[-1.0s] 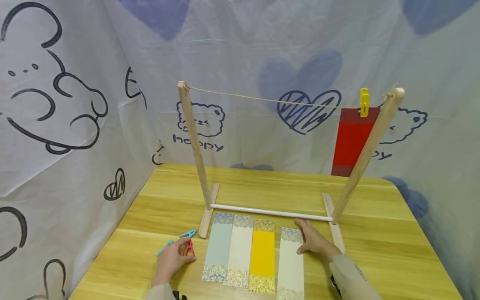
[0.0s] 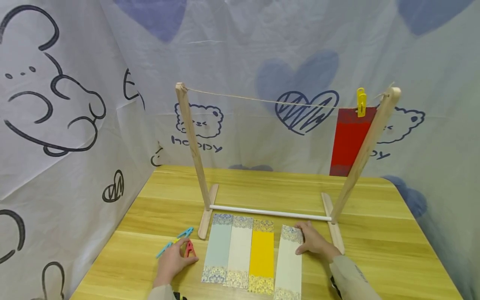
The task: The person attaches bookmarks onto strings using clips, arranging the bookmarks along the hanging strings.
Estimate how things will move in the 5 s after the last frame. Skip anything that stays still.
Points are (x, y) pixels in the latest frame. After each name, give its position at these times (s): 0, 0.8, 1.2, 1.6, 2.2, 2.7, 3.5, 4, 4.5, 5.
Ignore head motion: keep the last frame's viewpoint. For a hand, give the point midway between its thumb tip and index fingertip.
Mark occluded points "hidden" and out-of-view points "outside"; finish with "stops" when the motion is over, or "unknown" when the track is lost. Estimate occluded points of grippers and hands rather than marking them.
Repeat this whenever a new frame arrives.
cream bookmark with patterned ends: (289, 263) (286, 254) (286, 253) (288, 250) (291, 240) (296, 232) (297, 220) (299, 207) (300, 196) (304, 187)
red clothespin: (190, 248) (189, 239) (186, 237) (188, 235) (191, 229) (194, 225) (203, 209) (213, 198) (224, 186) (231, 177)
left hand: (196, 244) (194, 232) (191, 234) (191, 230) (191, 226) (193, 220) (202, 206) (212, 195) (221, 184) (228, 175)
right hand: (290, 235) (292, 223) (292, 222) (296, 217) (298, 212) (302, 204) (304, 192) (306, 179) (307, 171) (310, 165)

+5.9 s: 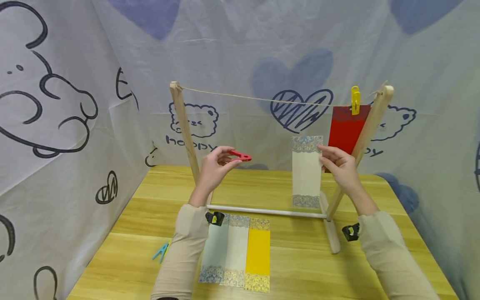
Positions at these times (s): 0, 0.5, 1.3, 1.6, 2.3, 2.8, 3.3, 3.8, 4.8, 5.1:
cream bookmark with patterned ends: (307, 172) (310, 166) (311, 154) (310, 154) (311, 149) (310, 149) (310, 149) (311, 148) (311, 140) (311, 139)
red clothespin: (240, 156) (256, 143) (283, 118) (292, 109) (307, 94) (312, 95) (315, 95) (316, 99) (314, 104) (313, 103)
left hand: (237, 156) (252, 143) (278, 119) (287, 111) (303, 96) (308, 96) (310, 95) (311, 101) (309, 103) (311, 105)
right hand: (313, 153) (318, 147) (321, 135) (321, 134) (321, 131) (320, 130) (320, 131) (321, 130) (321, 125) (320, 125)

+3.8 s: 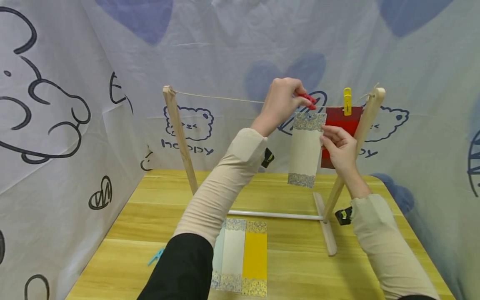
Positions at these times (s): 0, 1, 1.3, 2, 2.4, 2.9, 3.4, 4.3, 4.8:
cream bookmark with patterned ends: (305, 151) (305, 143) (305, 142) (297, 149) (292, 156) stops
red clothespin: (308, 101) (307, 107) (306, 105) (305, 115) (302, 119) stops
left hand: (303, 103) (302, 105) (304, 108) (299, 99) (293, 101) (278, 113) (259, 129) (237, 165) (224, 180)
right hand: (315, 133) (315, 127) (315, 128) (312, 135) (310, 143) (305, 155) (300, 161) (293, 178) (286, 192)

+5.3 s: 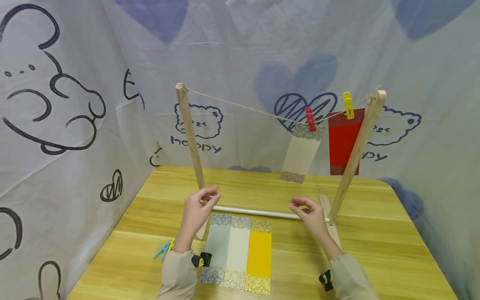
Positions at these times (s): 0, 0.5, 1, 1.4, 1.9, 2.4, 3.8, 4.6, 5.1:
left hand: (220, 191) (211, 203) (204, 213) (194, 225) (187, 231) (181, 236) (177, 244) stops
right hand: (288, 200) (282, 207) (274, 214) (269, 222) (267, 225) (267, 226) (263, 228) (266, 231) (268, 232)

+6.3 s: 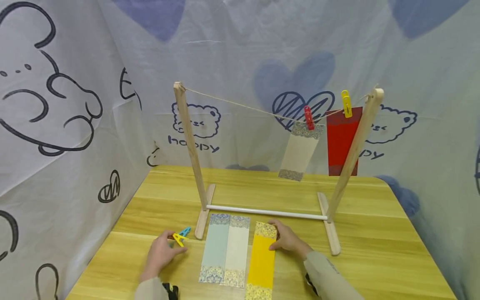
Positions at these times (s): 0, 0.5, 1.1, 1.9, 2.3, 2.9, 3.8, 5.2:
yellow bookmark with patterned ends: (262, 261) (262, 259) (261, 260) (262, 260) (262, 260) (262, 257) (270, 240) (272, 212)
yellow clothespin: (179, 239) (182, 234) (181, 237) (184, 229) (192, 222) (200, 227) (213, 212) (229, 194)
left hand: (183, 236) (185, 231) (190, 232) (193, 226) (195, 221) (204, 222) (215, 206) (227, 191)
right hand: (265, 231) (267, 228) (267, 228) (268, 226) (268, 226) (269, 222) (273, 208) (278, 187)

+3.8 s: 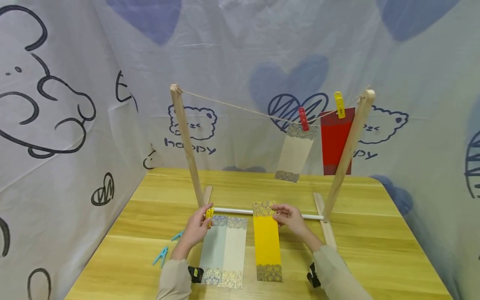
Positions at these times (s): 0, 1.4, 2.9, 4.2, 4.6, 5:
yellow bookmark with patterned ends: (267, 241) (268, 212) (265, 174) (267, 160) (268, 158) (268, 155)
yellow clothespin: (209, 214) (226, 196) (238, 161) (251, 128) (256, 117) (260, 107)
left hand: (212, 208) (223, 192) (234, 159) (246, 128) (251, 116) (256, 106)
right hand: (269, 209) (274, 187) (275, 156) (279, 143) (279, 139) (280, 136)

